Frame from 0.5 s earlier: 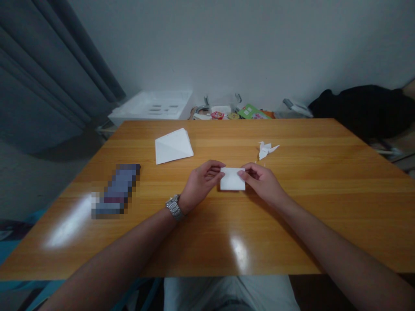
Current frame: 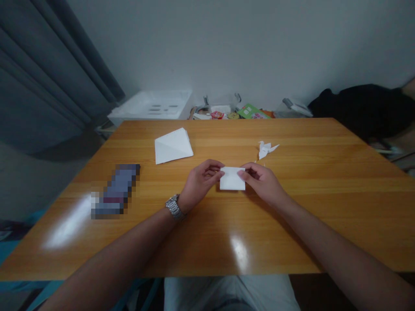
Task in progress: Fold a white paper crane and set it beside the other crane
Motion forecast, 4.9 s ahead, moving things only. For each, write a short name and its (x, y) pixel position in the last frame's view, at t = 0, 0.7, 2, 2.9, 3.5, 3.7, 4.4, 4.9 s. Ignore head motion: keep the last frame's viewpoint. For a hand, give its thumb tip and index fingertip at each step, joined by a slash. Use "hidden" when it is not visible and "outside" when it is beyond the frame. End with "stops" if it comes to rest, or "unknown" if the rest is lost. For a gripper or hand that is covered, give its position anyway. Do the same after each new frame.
white origami paper: (232, 178) (231, 183) (232, 191) (228, 185) (234, 178) (233, 178) (227, 181) (229, 187)
left hand: (224, 173)/(223, 168) (225, 175)/(223, 172) (229, 178)/(228, 177) (226, 180)/(225, 180) (226, 171)/(226, 171) (225, 170)/(225, 171) (222, 170)/(221, 174) (226, 173)/(225, 176)
right hand: (238, 172)/(238, 174) (236, 178)/(234, 176) (233, 182)/(233, 186) (235, 181)/(235, 185) (239, 172)/(243, 178) (239, 173)/(244, 178) (234, 179)/(235, 180) (237, 177)/(236, 182)

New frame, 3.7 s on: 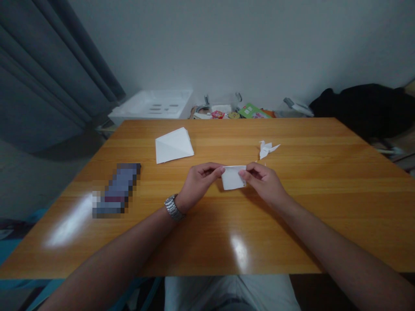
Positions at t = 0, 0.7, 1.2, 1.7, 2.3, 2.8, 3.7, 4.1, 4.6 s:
white origami paper: (233, 177) (227, 181) (230, 186) (226, 190) (232, 186) (233, 185) (235, 190) (237, 185) (232, 183)
left hand: (225, 170)/(226, 171) (223, 169)/(221, 173) (227, 173)/(226, 176) (227, 176)/(226, 178) (228, 176)/(228, 179) (227, 176)/(227, 178) (230, 183)/(228, 186) (227, 177)/(226, 182) (224, 177)/(229, 169)
right hand: (240, 172)/(244, 178) (234, 178)/(235, 180) (237, 176)/(236, 181) (234, 181)/(232, 184) (237, 177)/(238, 183) (238, 176)/(240, 180) (238, 178)/(236, 182) (241, 171)/(241, 176) (239, 174)/(239, 179)

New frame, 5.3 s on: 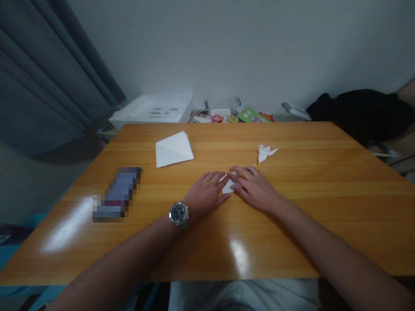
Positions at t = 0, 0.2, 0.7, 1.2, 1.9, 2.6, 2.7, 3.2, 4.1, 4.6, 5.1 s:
white origami paper: (230, 183) (229, 184) (230, 183) (229, 183) (227, 183) (226, 184) (227, 183) (230, 177) (220, 176) (219, 176) (226, 182)
left hand: (232, 196)/(229, 178) (233, 196)/(230, 178) (231, 199)/(229, 180) (229, 194)/(229, 180) (226, 191)/(227, 181) (227, 188)/(224, 180) (225, 186)/(222, 172) (214, 185)/(229, 174) (221, 188)/(222, 176) (223, 185)/(223, 179) (229, 199)/(231, 190)
right hand: (233, 186)/(227, 175) (234, 187)/(228, 176) (238, 188)/(230, 176) (239, 191)/(230, 180) (236, 192)/(230, 182) (236, 181)/(233, 181) (238, 178)/(236, 180) (244, 171)/(247, 175) (237, 186)/(232, 181) (236, 191)/(229, 183) (240, 178)/(239, 181)

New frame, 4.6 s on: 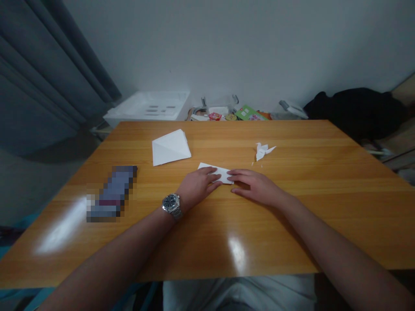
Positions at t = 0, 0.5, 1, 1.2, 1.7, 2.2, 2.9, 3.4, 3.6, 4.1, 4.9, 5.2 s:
white origami paper: (217, 174) (224, 180) (225, 181) (224, 180) (224, 180) (224, 180) (225, 180) (222, 174) stops
left hand: (221, 183)/(220, 177) (227, 197)/(229, 188) (227, 201)/(235, 189) (227, 200)/(234, 188) (225, 201)/(231, 191) (226, 205)/(233, 191) (227, 208)/(234, 192) (226, 201)/(230, 183) (225, 198)/(229, 181) stops
right hand: (234, 189)/(227, 181) (238, 176)/(237, 179) (235, 176)/(237, 176) (234, 175)/(237, 176) (233, 175)/(237, 175) (234, 175)/(237, 174) (233, 175)/(236, 175) (236, 171)/(235, 163) (236, 178)/(229, 170) (236, 189)/(226, 178) (239, 176)/(235, 164) (242, 171)/(239, 161)

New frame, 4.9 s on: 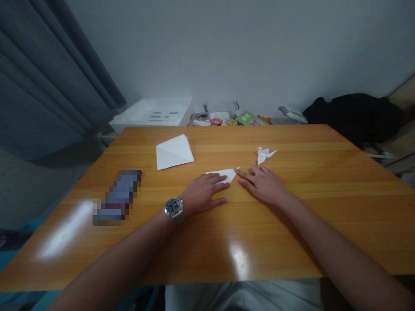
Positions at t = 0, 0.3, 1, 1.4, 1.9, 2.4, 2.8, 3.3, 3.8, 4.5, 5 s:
white origami paper: (223, 176) (223, 176) (223, 176) (222, 176) (218, 175) (219, 175) (224, 175) (229, 175) (232, 183) (225, 179) (231, 182)
left hand: (228, 202)/(231, 186) (227, 201)/(231, 186) (226, 202)/(231, 186) (227, 199)/(230, 187) (223, 190)/(225, 181) (220, 184)/(222, 183) (223, 182)/(223, 181) (221, 175)/(215, 171) (228, 196)/(230, 185) (224, 188)/(224, 183) (228, 203)/(233, 190)
right hand: (241, 180)/(236, 168) (244, 175)/(241, 165) (238, 186)/(232, 173) (238, 188)/(232, 174) (236, 193)/(227, 183) (236, 186)/(231, 183) (239, 181)/(234, 178) (239, 178)/(238, 177) (240, 180)/(236, 177) (238, 189)/(232, 187) (240, 180)/(240, 178)

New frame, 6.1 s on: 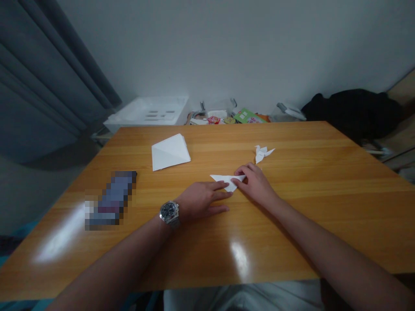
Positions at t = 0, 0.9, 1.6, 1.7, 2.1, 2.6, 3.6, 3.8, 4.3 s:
white origami paper: (228, 181) (228, 181) (228, 181) (227, 181) (228, 181) (220, 173) stops
left hand: (227, 209)/(232, 195) (228, 207)/(231, 196) (227, 206)/(233, 193) (228, 206)/(233, 193) (228, 207)/(234, 193) (224, 198)/(228, 185) stops
right hand: (234, 179)/(237, 177) (233, 179)/(235, 177) (232, 178)/(235, 176) (232, 178)/(235, 176) (232, 178)/(235, 177) (233, 188)/(226, 174) (234, 191)/(225, 180) (235, 186)/(227, 176) (239, 174)/(235, 164)

